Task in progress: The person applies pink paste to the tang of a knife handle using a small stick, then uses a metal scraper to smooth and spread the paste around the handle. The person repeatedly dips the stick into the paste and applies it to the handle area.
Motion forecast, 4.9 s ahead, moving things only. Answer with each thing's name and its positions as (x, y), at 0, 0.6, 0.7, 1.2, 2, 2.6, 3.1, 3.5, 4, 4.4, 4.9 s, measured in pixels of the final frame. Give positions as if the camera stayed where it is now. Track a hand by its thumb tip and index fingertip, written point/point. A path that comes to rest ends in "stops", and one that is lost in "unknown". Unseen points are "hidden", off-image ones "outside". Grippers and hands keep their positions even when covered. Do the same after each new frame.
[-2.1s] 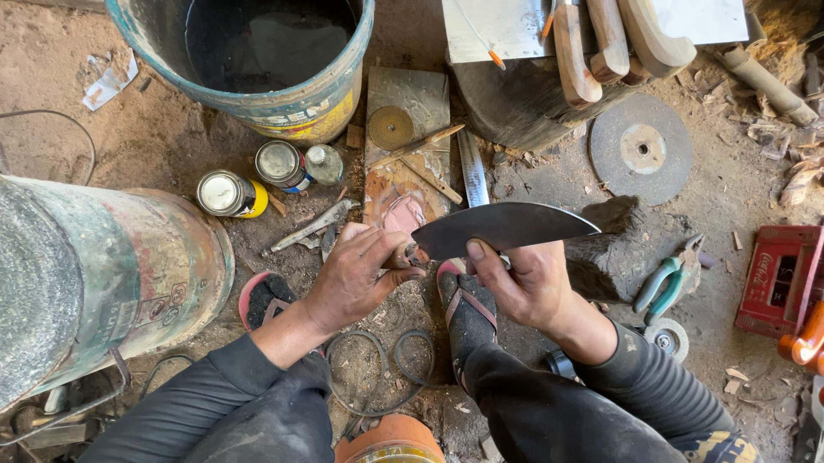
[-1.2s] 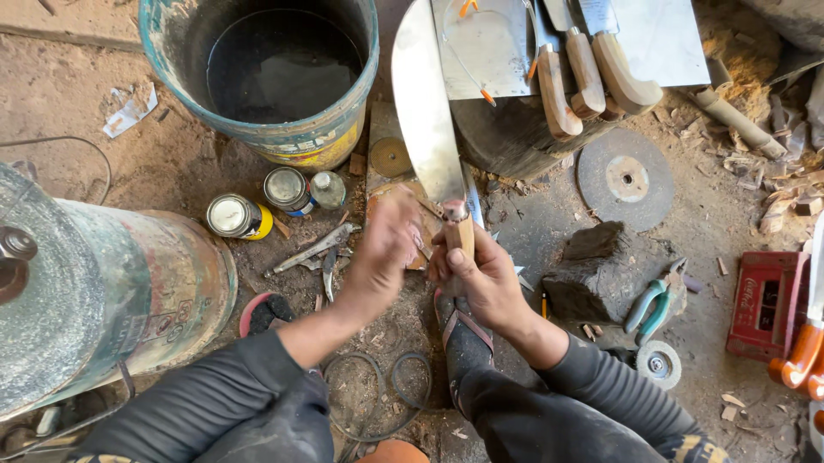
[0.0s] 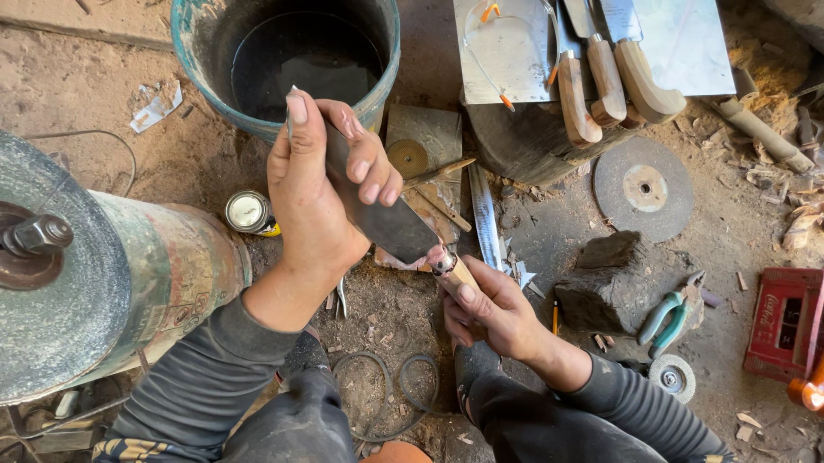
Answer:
large knife with pale wooden handle: (393, 225) (387, 232) (387, 235) (361, 198) (542, 209) outside (816, 294) (786, 327) (567, 308) (455, 305) (449, 335)
teal-handled pliers: (673, 315) (673, 315) (673, 315) (673, 315) (673, 315) (673, 315) (673, 315) (676, 315) (585, 311) (551, 349) (555, 380)
left hand: (283, 101)/(343, 144) (262, 127)/(321, 166) (266, 119)/(324, 156) (292, 86)/(327, 121) (551, 93)/(530, 137) outside outside outside (658, 189)/(649, 192) (469, 151)/(526, 179) (444, 171)/(537, 183)
right hand: (467, 289)/(446, 296) (456, 292)/(434, 284) (446, 286)/(432, 285) (402, 306)/(380, 276) (565, 249)/(577, 204) outside (789, 309)/(787, 296) (667, 291)/(715, 291) (581, 330)/(607, 326) (593, 343)/(610, 333) (486, 442)/(466, 384)

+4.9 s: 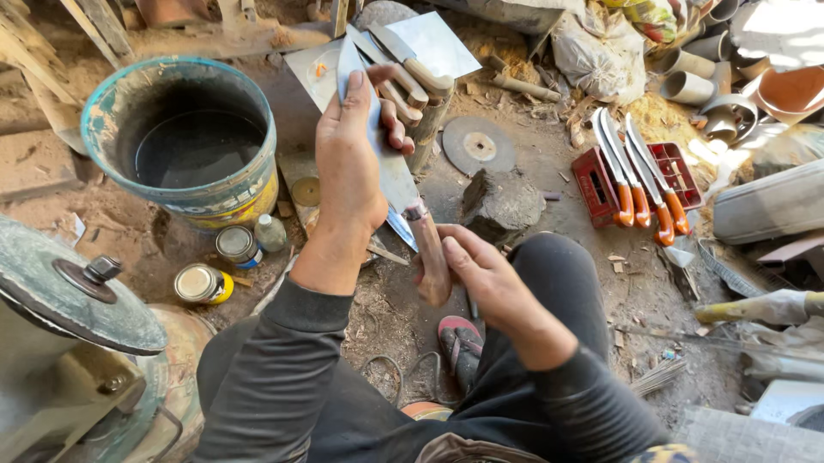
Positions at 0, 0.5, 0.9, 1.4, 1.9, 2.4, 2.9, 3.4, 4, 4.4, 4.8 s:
large knife with pale wooden handle: (397, 177) (433, 200) (455, 208) (483, 155) (461, 148) (499, 159) (527, 164) (535, 161) (521, 160) (540, 180) (558, 190)
left hand: (357, 70)/(393, 69) (418, 67)/(421, 111) (443, 63)/(455, 106) (476, 226)/(490, 216) (492, 244)/(495, 221) (494, 244)/(484, 222) (497, 241)/(488, 216) (499, 235)/(487, 221) (491, 235)/(482, 209) (499, 240)/(490, 215) (497, 245)/(488, 218)
right hand: (448, 243)/(425, 234) (468, 256)/(437, 258) (485, 253)/(447, 264) (518, 220)/(474, 220) (502, 247)/(498, 200) (509, 255)/(500, 215) (509, 257)/(502, 231) (512, 260)/(508, 225) (519, 263)/(519, 213) (527, 261)/(515, 216) (520, 258)/(524, 217)

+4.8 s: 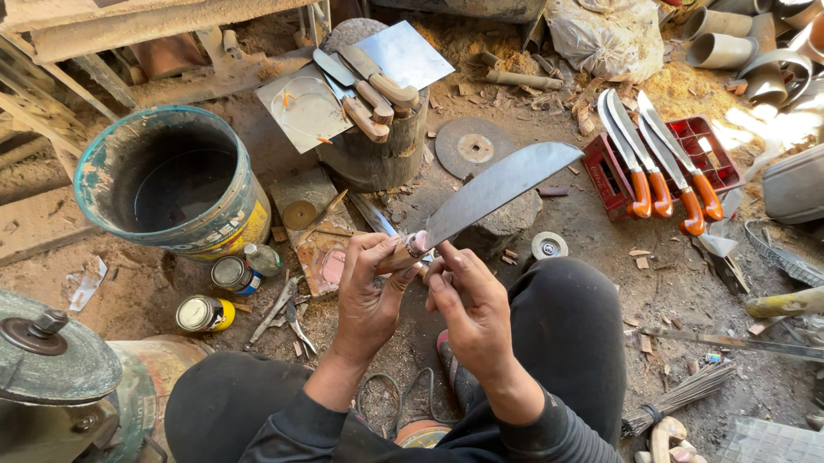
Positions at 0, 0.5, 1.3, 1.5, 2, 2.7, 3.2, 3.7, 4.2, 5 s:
large knife with pale wooden handle: (470, 206) (456, 190) (448, 179) (450, 180) (450, 183) (411, 181) (418, 181) (421, 187) (431, 194) (218, 130)
left hand: (415, 269)/(397, 243) (408, 259)/(387, 234) (391, 253)/(376, 221) (392, 255)/(379, 221) (401, 257)/(383, 226) (413, 260)/(408, 228) (407, 257)/(395, 228) (414, 268)/(407, 238) (422, 275)/(419, 244) (224, 160)/(246, 165)
right hand: (433, 281)/(433, 238) (445, 282)/(430, 255) (421, 247)/(402, 212) (425, 249)/(407, 214) (433, 260)/(419, 229) (449, 264)/(410, 224) (418, 289)/(411, 222) (435, 263)/(415, 222) (446, 252)/(434, 228) (373, 268)/(376, 260)

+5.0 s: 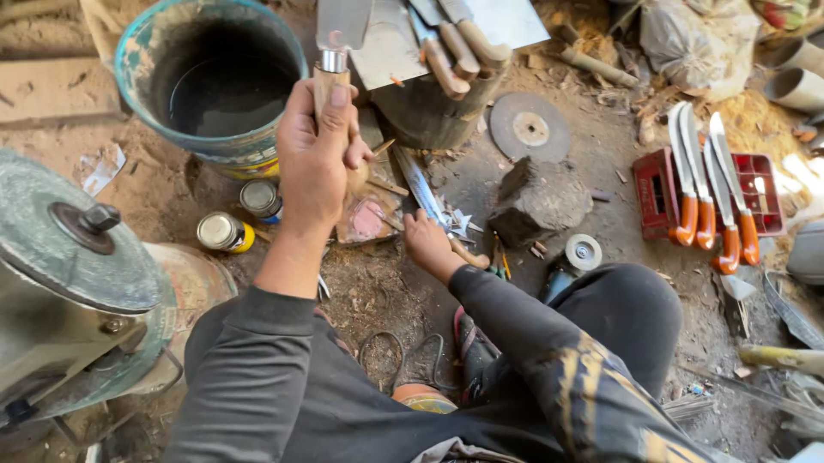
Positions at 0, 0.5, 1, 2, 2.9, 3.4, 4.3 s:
large knife with pale wooden handle: (336, 45) (325, 42) (328, 51) (394, 58) (466, 88) (482, 95) (483, 95)
small flat paste stick: (390, 221) (396, 228) (392, 241) (451, 167) (466, 167) (481, 172) (485, 176)
left hand: (338, 85)/(351, 96) (323, 72)/(344, 83) (321, 72)/(349, 82) (328, 124)/(378, 158) (390, 145)/(420, 180) (400, 153)/(422, 193) (406, 157)/(436, 192)
right hand: (407, 229)/(412, 222) (413, 237)/(413, 234) (408, 256)/(408, 254) (475, 190)/(467, 187) (494, 193)/(497, 179) (506, 195)/(509, 186) (503, 199)/(509, 187)

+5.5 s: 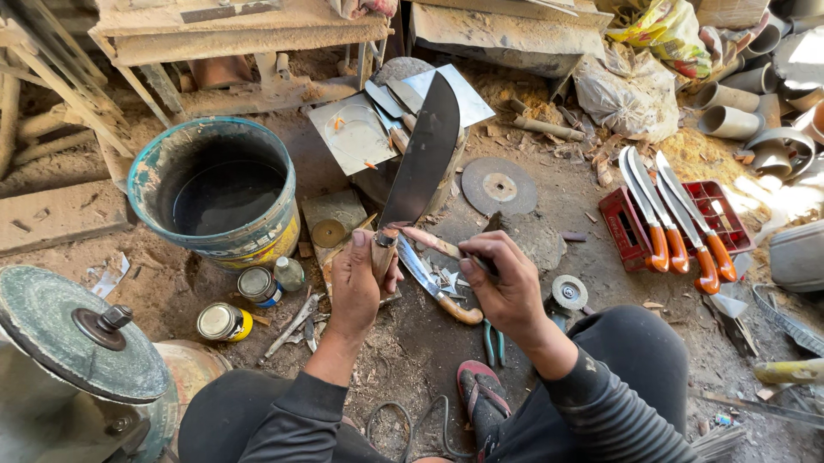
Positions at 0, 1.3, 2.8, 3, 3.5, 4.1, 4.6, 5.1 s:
large knife with pale wooden handle: (416, 177) (418, 185) (413, 167) (410, 172) (425, 186) (435, 185) (424, 183) (372, 154)
small flat paste stick: (440, 244) (430, 243) (440, 243) (439, 239) (442, 239) (421, 234) (442, 240) (435, 220)
left hand: (357, 232)/(393, 256) (372, 238)/(389, 239) (400, 239)/(397, 234) (415, 247)/(393, 234) (415, 248)/(389, 232) (436, 258)/(410, 241) (423, 258)/(396, 242) (395, 241)/(373, 211)
right hand: (464, 263)/(464, 247) (454, 266)/(448, 245) (468, 267)/(457, 249) (471, 263)/(460, 243) (479, 262)/(469, 239) (454, 252)/(448, 230) (470, 259)/(462, 240) (460, 237)/(460, 224)

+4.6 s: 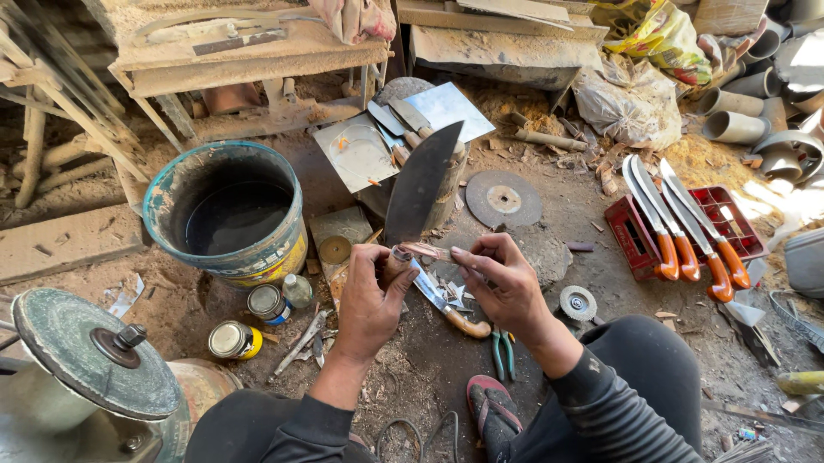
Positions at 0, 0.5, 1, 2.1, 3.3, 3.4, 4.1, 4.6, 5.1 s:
large knife with pale wooden handle: (416, 199) (364, 174) (271, 195) (293, 168) (414, 200) (428, 195) (431, 190) (421, 181) (395, 173)
small flat paste stick: (435, 253) (431, 234) (390, 301) (376, 242) (427, 243) (433, 246) (445, 251) (457, 244) (446, 250)
left hand: (417, 271)/(391, 257) (387, 256)/(366, 227) (303, 234)/(278, 217) (318, 235)/(311, 234) (394, 255)/(379, 231) (401, 254)/(384, 231) (420, 265)/(410, 252) (416, 260)/(406, 259) (403, 266)/(411, 267)
right hand: (463, 272)/(454, 253) (456, 250)/(456, 238) (406, 318)/(402, 310) (404, 263)/(396, 250) (457, 266)/(450, 251) (462, 270)/(457, 254) (471, 273)/(465, 258) (476, 271)/(471, 255) (469, 274)/(464, 260)

